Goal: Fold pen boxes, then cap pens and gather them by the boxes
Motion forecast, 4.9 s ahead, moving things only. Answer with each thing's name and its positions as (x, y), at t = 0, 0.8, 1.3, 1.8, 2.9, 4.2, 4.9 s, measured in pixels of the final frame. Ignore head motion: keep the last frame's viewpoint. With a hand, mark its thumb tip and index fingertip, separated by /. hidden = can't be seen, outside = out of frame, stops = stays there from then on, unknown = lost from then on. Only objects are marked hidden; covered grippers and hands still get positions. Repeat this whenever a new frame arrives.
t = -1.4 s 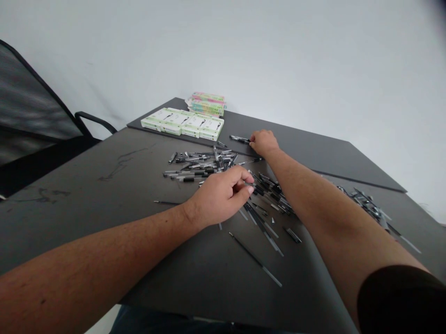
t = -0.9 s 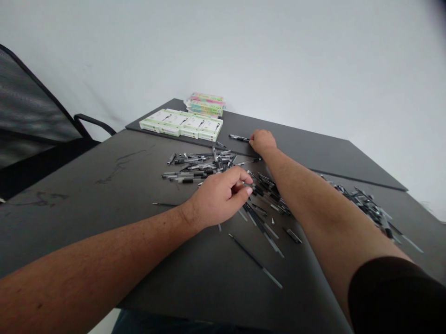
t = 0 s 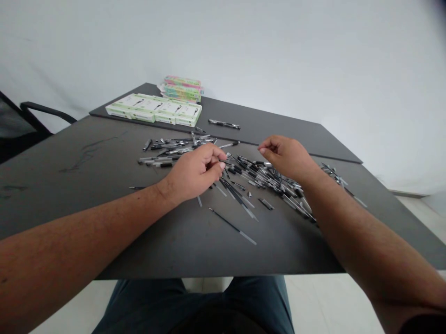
right hand: (261, 150)/(257, 151) (265, 166)/(258, 166) (268, 174)/(257, 174) (263, 178)/(254, 178) (254, 181)/(246, 180) (257, 175)/(248, 167) (241, 235)/(238, 226)

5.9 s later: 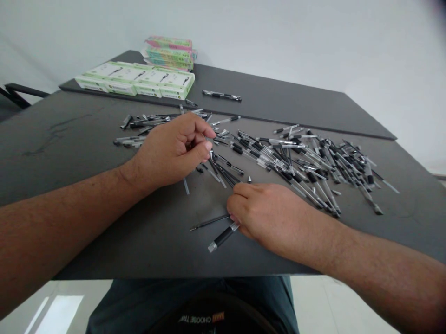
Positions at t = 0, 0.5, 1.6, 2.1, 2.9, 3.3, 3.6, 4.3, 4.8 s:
clear pen barrel with black grip: (224, 237) (248, 182) (251, 142) (251, 144) (251, 145) (250, 146) (249, 148) (241, 155) (248, 145)
black ink refill: (217, 219) (235, 171) (195, 108) (198, 112) (200, 114) (203, 117) (215, 130) (227, 150) (238, 130)
left hand: (211, 150)/(210, 140) (210, 141)/(210, 137) (190, 92)/(183, 96) (194, 98)/(188, 102) (200, 96)/(189, 104) (200, 102)/(194, 106) (215, 124)/(210, 123) (224, 162)/(229, 149) (212, 146)/(210, 138)
right hand: (240, 214)/(236, 220) (251, 182)/(245, 182) (255, 148)/(255, 152) (254, 149)/(254, 153) (254, 149)/(254, 153) (254, 149)/(254, 154) (252, 153)/(251, 156) (245, 159)/(240, 163) (247, 154)/(245, 156)

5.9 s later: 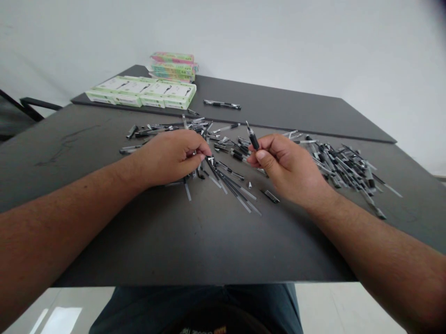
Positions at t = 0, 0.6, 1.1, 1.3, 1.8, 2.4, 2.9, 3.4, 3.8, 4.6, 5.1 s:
clear pen barrel with black grip: (255, 144) (266, 130) (267, 127) (267, 127) (263, 131) (250, 153) (246, 156) (245, 159) (242, 161) (241, 166) (239, 166)
black ink refill: (248, 125) (261, 109) (263, 104) (261, 105) (256, 110) hidden hidden hidden hidden hidden hidden
silver cone pen tip: (249, 185) (249, 185) hidden hidden hidden (214, 146) (214, 147) (218, 151) (220, 155) (224, 163) (225, 162)
left hand: (201, 157)/(207, 158) (244, 179)/(247, 184) (248, 185)/(249, 189) (250, 185)/(248, 189) (226, 159)/(224, 157) (215, 151)/(208, 148) (217, 153)/(211, 149) (216, 155)/(215, 153) (217, 158)/(217, 155) (219, 163)/(222, 163) (219, 162)/(221, 164)
right hand: (252, 152)/(251, 156) (263, 137)/(260, 141) (267, 135)/(262, 137) (265, 135)/(262, 138) (262, 141)/(259, 143) (250, 160)/(247, 162) (250, 161)/(244, 162) (250, 163)/(242, 164) (249, 164)/(241, 165) (246, 169)/(237, 170) (245, 169)/(235, 170)

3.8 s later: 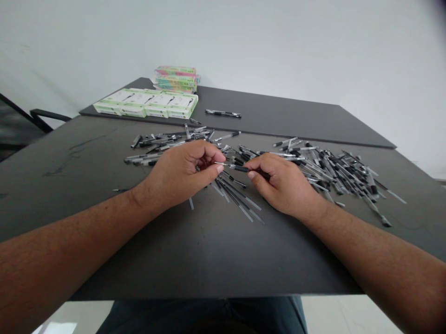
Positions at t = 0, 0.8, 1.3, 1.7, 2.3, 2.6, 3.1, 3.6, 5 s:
clear pen barrel with black grip: (244, 169) (242, 174) (241, 174) (242, 174) (242, 175) (242, 176) stops
silver cone pen tip: (222, 164) (226, 171) (227, 171) (227, 170) (226, 170) (226, 171) (227, 173) stops
left hand: (219, 167)/(219, 164) (221, 172)/(224, 171) (221, 171)/(224, 172) (223, 171)/(226, 169) (224, 172)/(223, 172) (224, 174)/(224, 173) stops
right hand: (251, 173)/(243, 173) (248, 177)/(239, 178) (247, 177)/(237, 179) (248, 178)/(238, 178) (248, 178)/(238, 180) (247, 182)/(243, 179) (247, 183)/(245, 182) (246, 184)/(247, 184) (243, 184)/(243, 187)

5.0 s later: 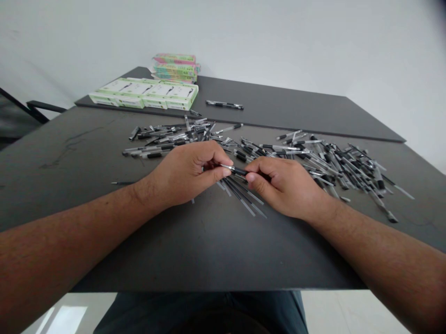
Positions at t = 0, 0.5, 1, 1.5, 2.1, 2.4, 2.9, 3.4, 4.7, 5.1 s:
clear pen barrel with black grip: (244, 173) (244, 173) (244, 173) (243, 173) (243, 175) (243, 177) (262, 148) (260, 147) (253, 158) (250, 163)
silver cone pen tip: (229, 168) (229, 168) (230, 170) (229, 168) (230, 170) (231, 171) (249, 136) (249, 134) (239, 147) (237, 155)
clear pen cap with black clip: hidden hidden hidden hidden hidden hidden (242, 178) (242, 177) (215, 141) (219, 142)
left hand: (225, 169)/(226, 169) (225, 170)/(226, 170) (226, 168)/(226, 173) (226, 167)/(224, 171) (224, 168)/(225, 174) (224, 168)/(225, 175) (222, 168)/(225, 163) (234, 195)/(245, 187) (225, 140)/(216, 139) (220, 135)/(213, 136)
right hand: (245, 178)/(245, 181) (246, 179)/(245, 180) (246, 179)/(246, 182) (247, 179)/(247, 182) (246, 182)/(248, 185) (245, 183)/(249, 188) (258, 156)/(262, 162) (259, 152)/(261, 159) (253, 164)/(255, 167) (252, 169)/(252, 172)

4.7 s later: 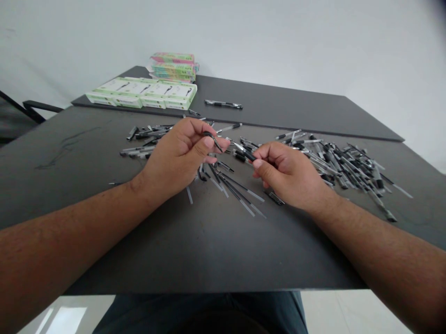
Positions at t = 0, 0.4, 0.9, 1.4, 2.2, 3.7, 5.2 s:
clear pen barrel with black grip: (252, 158) (249, 163) (248, 163) (246, 165) (246, 167) (228, 105) (216, 102)
silver cone pen tip: (238, 147) (235, 154) (234, 156) hidden hidden hidden hidden
clear pen cap with black clip: (214, 140) (217, 141) (224, 148) (228, 156) (230, 160) (207, 102) (199, 99)
left hand: (223, 139)/(214, 138) (219, 135)/(212, 136) (235, 146)/(219, 144) (235, 162)/(224, 155) (237, 163)/(221, 161) (221, 159)/(224, 167) (220, 153)/(222, 161)
right hand: (252, 164)/(254, 167) (251, 169)/(251, 171) (250, 170)/(250, 172) (249, 170)/(249, 171) (249, 172)/(249, 174) (242, 109)/(237, 109) (266, 155)/(260, 151)

